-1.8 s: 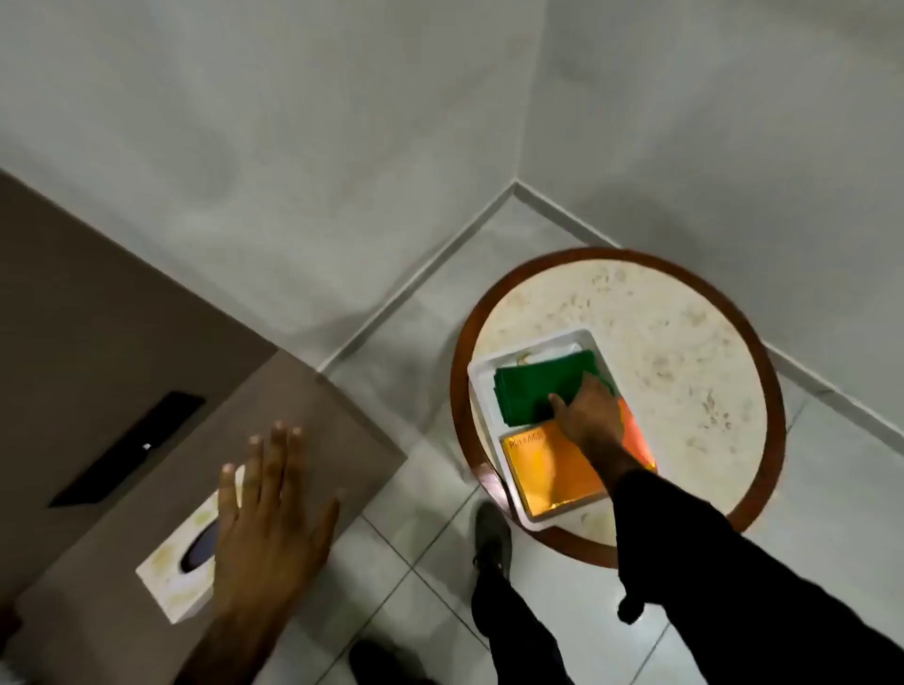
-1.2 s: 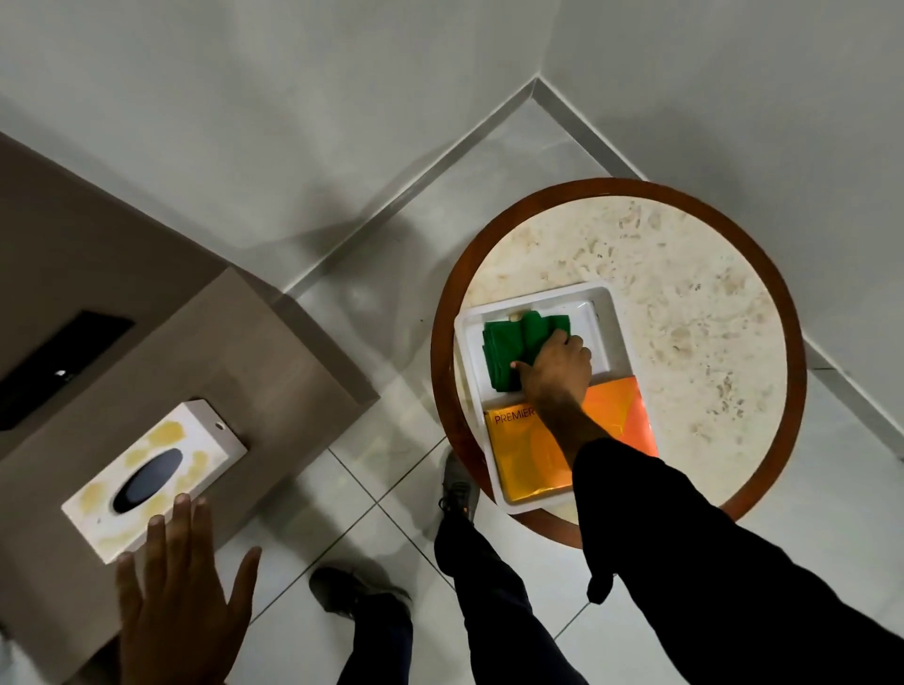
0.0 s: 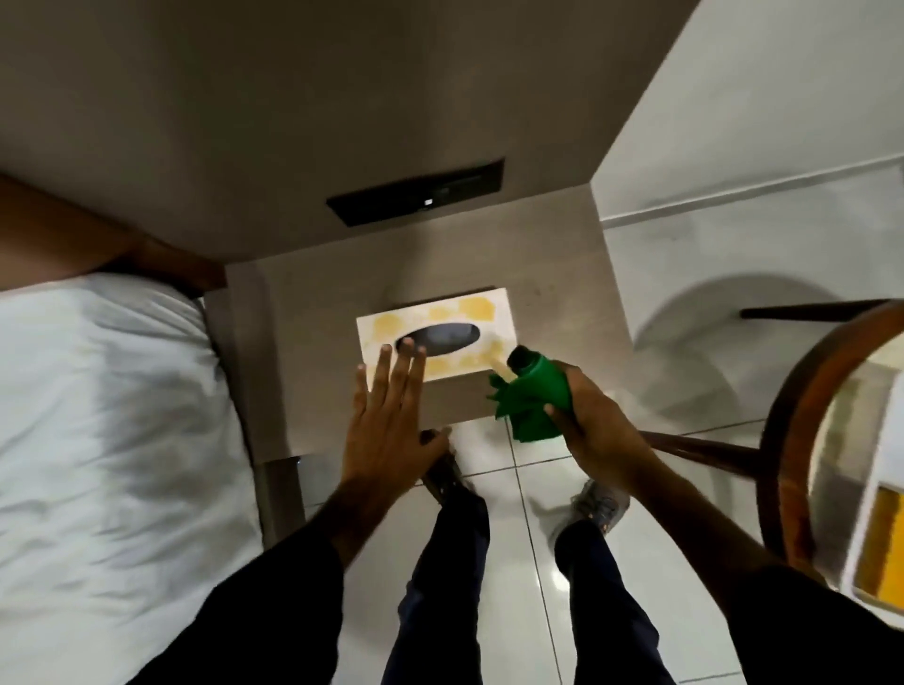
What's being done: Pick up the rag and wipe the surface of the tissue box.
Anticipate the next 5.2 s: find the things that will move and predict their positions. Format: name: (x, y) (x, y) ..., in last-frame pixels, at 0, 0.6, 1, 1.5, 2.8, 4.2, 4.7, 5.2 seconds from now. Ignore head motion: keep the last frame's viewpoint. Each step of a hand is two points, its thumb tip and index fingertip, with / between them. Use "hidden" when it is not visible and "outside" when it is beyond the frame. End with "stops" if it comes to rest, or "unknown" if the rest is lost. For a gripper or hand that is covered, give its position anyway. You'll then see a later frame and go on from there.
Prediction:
green rag: (533, 397) (499, 318) (503, 335) (430, 376) (491, 348) (516, 351) (523, 357) (524, 355)
left hand: (452, 427)/(415, 349) (381, 398)/(357, 309) stops
right hand: (550, 406)/(546, 368) (495, 332)/(501, 289) (494, 352)/(495, 315) (415, 402)/(406, 358) (473, 347)/(496, 314) (546, 330)/(535, 337) (535, 372)/(532, 354) (531, 363)/(532, 338)

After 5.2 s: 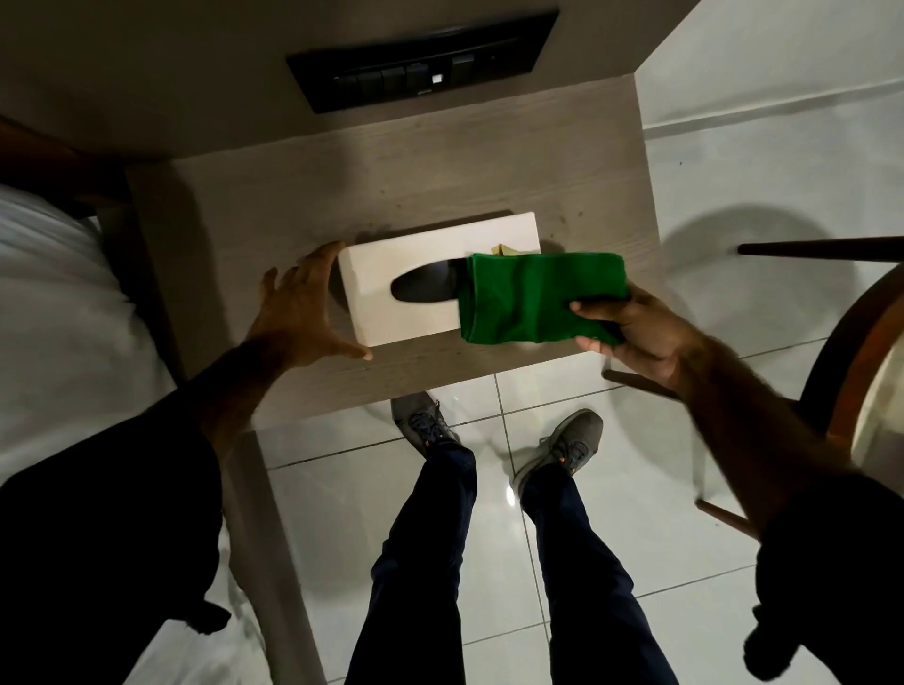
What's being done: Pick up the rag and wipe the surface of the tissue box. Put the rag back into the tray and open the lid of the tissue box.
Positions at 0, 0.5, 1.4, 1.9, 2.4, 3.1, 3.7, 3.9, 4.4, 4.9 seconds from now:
green rag: (542, 298) (541, 301) (590, 306) outside outside outside outside stops
right hand: (572, 311)/(569, 279) (573, 309)/(558, 289) (610, 328)/(621, 278) outside outside outside (801, 404)/(822, 366) (640, 341)/(635, 301) (522, 256)/(530, 282) (497, 247)/(534, 267)

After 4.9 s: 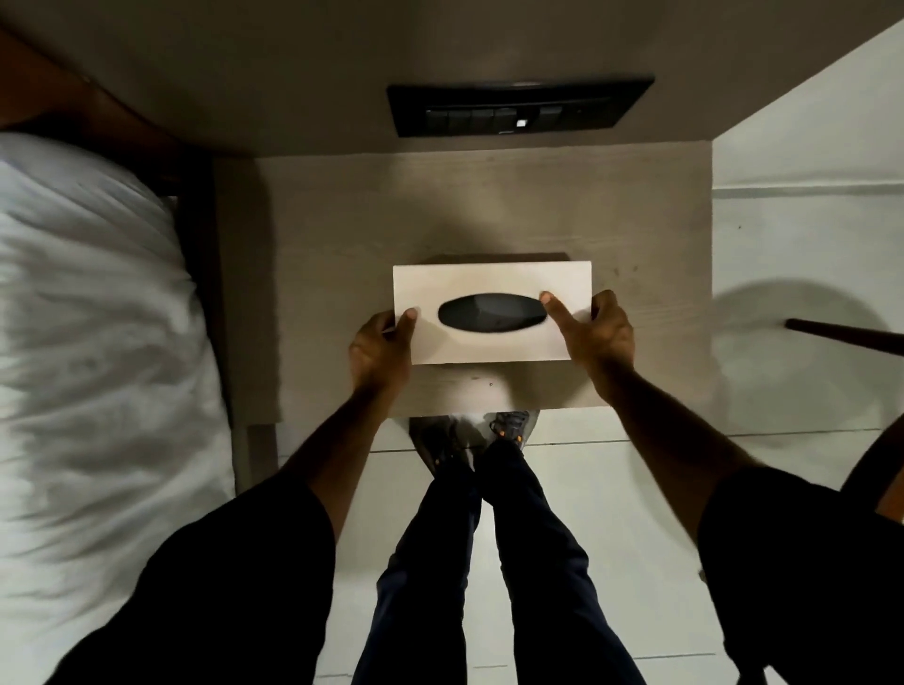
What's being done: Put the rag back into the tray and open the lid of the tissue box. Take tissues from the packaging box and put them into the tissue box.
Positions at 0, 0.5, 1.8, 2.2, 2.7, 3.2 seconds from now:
white tissue box lid with oval slot: (492, 312) (495, 255) (515, 389) (500, 359) stops
grey tissue box base: (492, 312) (495, 255) stops
left hand: (411, 307)/(404, 315) (414, 251)/(401, 263) (441, 469)/(412, 400) (434, 428)/(406, 369) (427, 426)/(395, 358) (777, 590)/(834, 515)
right hand: (549, 291)/(581, 314) (576, 219)/(591, 251) (613, 422)/(610, 387) (593, 395)/(588, 355) (614, 423)/(639, 382) outside

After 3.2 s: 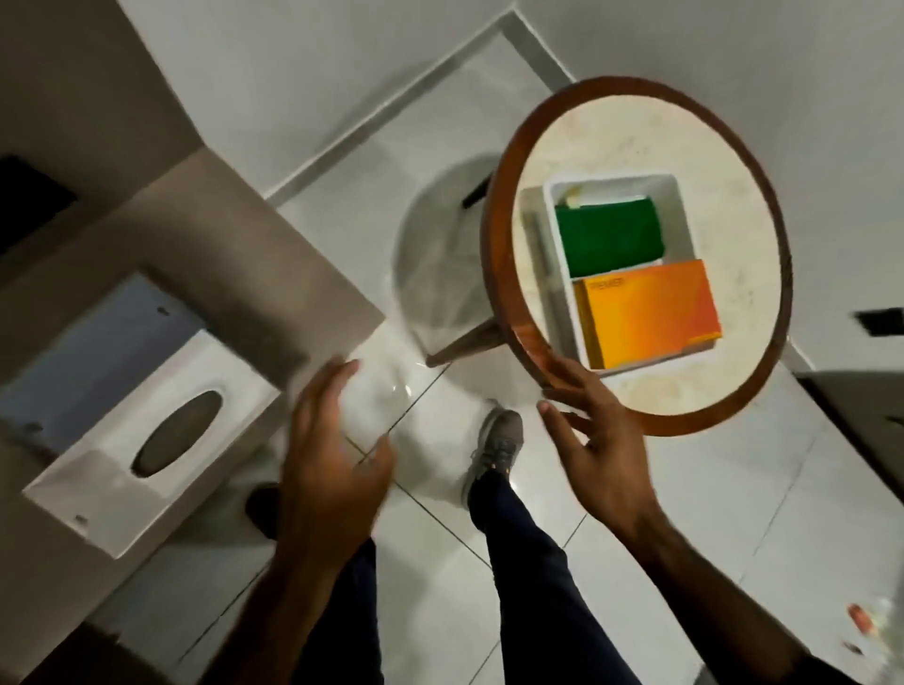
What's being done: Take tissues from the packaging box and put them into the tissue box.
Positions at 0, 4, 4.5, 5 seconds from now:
orange tissue packaging box: (648, 314) hidden hidden (478, 482)
stack of white tissues: hidden (820, 612) outside outside
right hand: (545, 402)/(553, 355) (865, 675)/(810, 566) outside outside/(853, 549)

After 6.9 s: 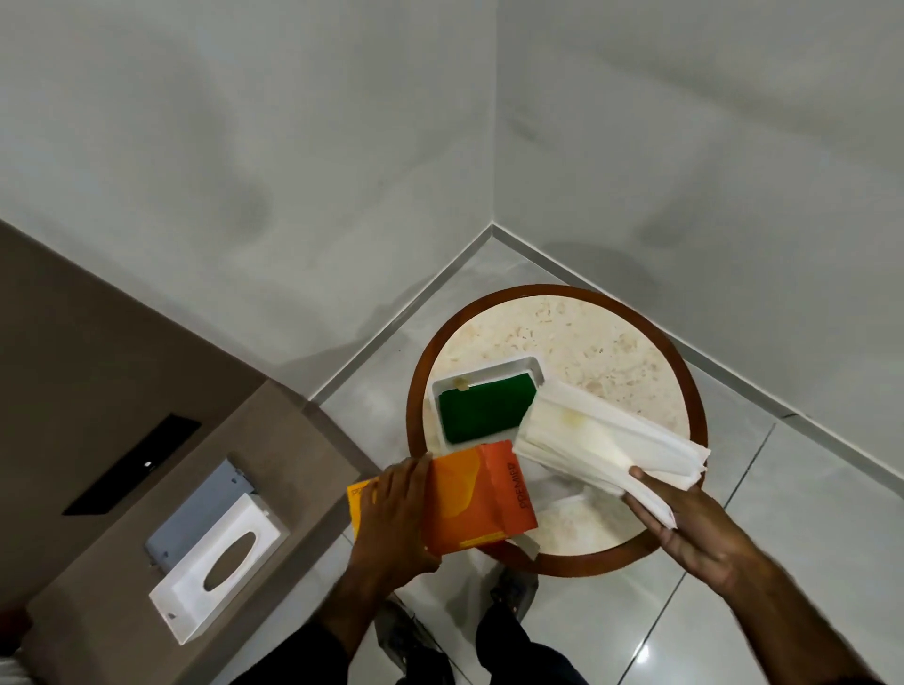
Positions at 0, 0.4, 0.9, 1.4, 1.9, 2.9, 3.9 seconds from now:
orange tissue packaging box: (449, 499) (498, 469) (512, 461) (527, 453) (527, 453) hidden hidden
stack of white tissues: (607, 445) (601, 418) (542, 434) (235, 560) outside (149, 515) (151, 519)
left hand: (451, 562)/(425, 454) (522, 495)/(503, 412) unknown
right hand: (636, 476)/(629, 453) (626, 455)/(624, 436) (578, 461)/(574, 440) (334, 545)/(340, 515) (107, 602)/(131, 582) (208, 492)/(219, 488) (210, 490)/(231, 479)

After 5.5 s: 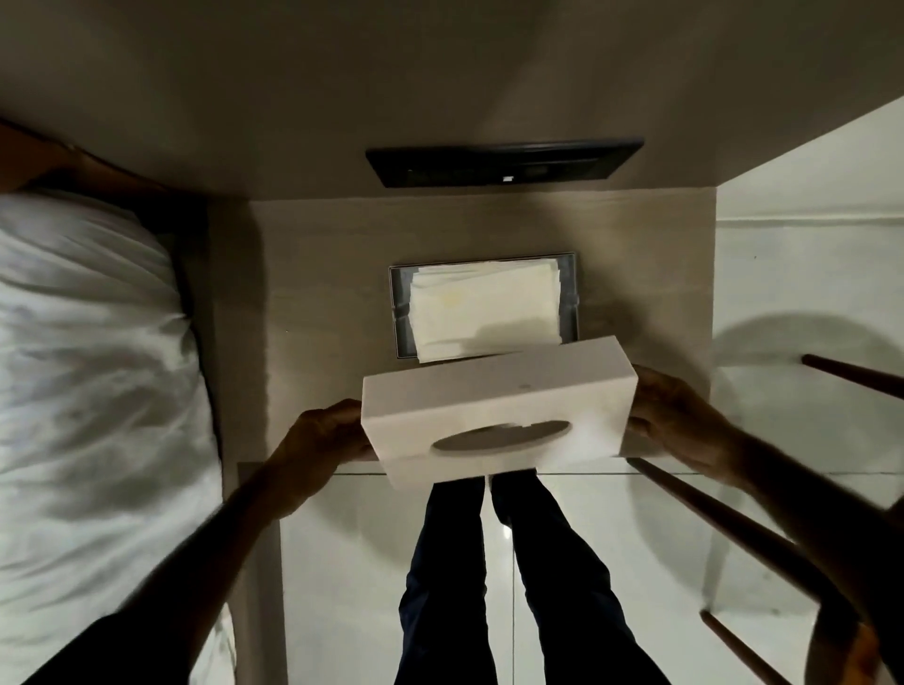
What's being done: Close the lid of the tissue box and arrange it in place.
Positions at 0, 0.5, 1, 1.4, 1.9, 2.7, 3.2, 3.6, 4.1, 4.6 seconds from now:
white tissue box lid with oval slot: (499, 414) (492, 372) (487, 327) (488, 311) (487, 307) (485, 305) (484, 306) stops
left hand: (384, 429)/(393, 404) (407, 397)/(402, 368) (409, 340)/(413, 317) (406, 317)/(417, 303) (404, 310)/(418, 302) (401, 309)/(405, 298) (402, 319)/(412, 322) (402, 326)/(409, 330) stops
right hand: (609, 400)/(592, 382) (594, 345)/(578, 339) (583, 309)/(571, 311) (582, 296)/(576, 303) (578, 299)/(580, 310) (576, 298)/(581, 306) (584, 313)/(574, 320) (524, 313)/(537, 299) (477, 313)/(496, 299) (471, 300)/(495, 306)

